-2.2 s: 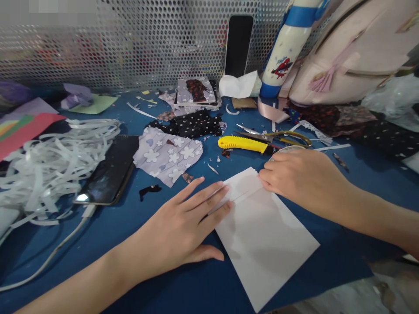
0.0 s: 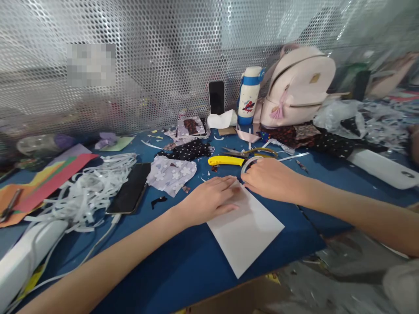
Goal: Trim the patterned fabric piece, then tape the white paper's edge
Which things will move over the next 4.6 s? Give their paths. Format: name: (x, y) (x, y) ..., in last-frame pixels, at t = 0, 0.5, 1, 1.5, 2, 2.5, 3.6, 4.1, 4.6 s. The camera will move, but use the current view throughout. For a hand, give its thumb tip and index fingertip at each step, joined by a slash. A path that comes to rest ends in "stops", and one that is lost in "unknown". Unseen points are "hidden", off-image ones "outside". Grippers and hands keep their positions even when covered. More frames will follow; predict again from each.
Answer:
white paper sheet: (242, 222) (246, 231) (244, 232) (245, 230) (245, 230) (247, 234) (246, 230) (242, 231) (242, 231)
thin white tape roll: (253, 170) (226, 177) stops
left hand: (239, 210)/(240, 191) (240, 244)/(241, 216) outside/(278, 298) (259, 300)/(274, 289) (265, 293)/(275, 282) (266, 293)/(277, 284) (231, 241)/(237, 219) (224, 198)/(226, 191) (228, 181)/(229, 181)
right hand: (248, 180)/(251, 183) (239, 179)/(231, 184) (227, 245)/(207, 252) (232, 230)/(206, 242) (235, 228)/(204, 238) (222, 234)/(204, 241) unknown

